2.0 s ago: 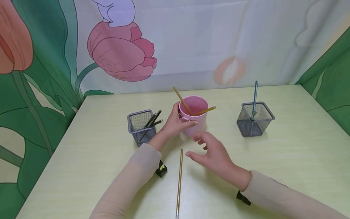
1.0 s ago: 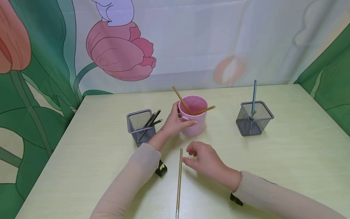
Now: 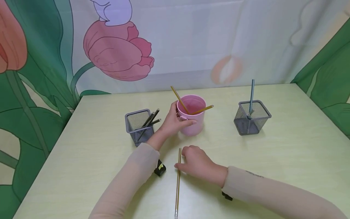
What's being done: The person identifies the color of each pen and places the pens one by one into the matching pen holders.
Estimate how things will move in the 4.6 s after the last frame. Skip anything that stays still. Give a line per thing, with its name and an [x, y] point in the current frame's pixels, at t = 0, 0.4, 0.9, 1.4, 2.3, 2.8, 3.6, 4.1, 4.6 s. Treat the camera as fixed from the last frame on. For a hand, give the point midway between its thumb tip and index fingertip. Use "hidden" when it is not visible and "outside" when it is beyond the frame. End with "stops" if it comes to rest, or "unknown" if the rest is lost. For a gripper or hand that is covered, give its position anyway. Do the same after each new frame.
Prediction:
yellow pencil: [178, 182] [178, 182] [178, 182] [179, 183] [193, 177] [194, 178] [197, 176] [199, 175] [200, 168]
right hand: [176, 157] [175, 159] [174, 157] [176, 154] [178, 153] [178, 155] [182, 154] [184, 153] [184, 148]

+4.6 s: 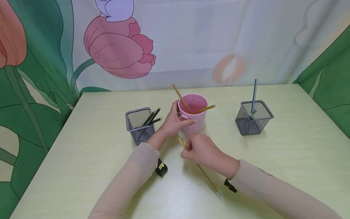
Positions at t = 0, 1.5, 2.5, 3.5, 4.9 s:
yellow pencil: [200, 168] [201, 154] [205, 139] [209, 108] [211, 91]
right hand: [184, 148] [188, 134] [197, 121] [209, 97] [213, 84]

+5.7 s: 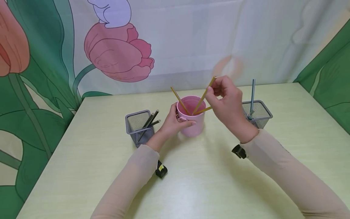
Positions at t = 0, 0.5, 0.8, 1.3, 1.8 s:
yellow pencil: [203, 98] [199, 102] [197, 103] [195, 108] [194, 109]
right hand: [203, 90] [197, 94] [195, 96] [192, 101] [190, 102]

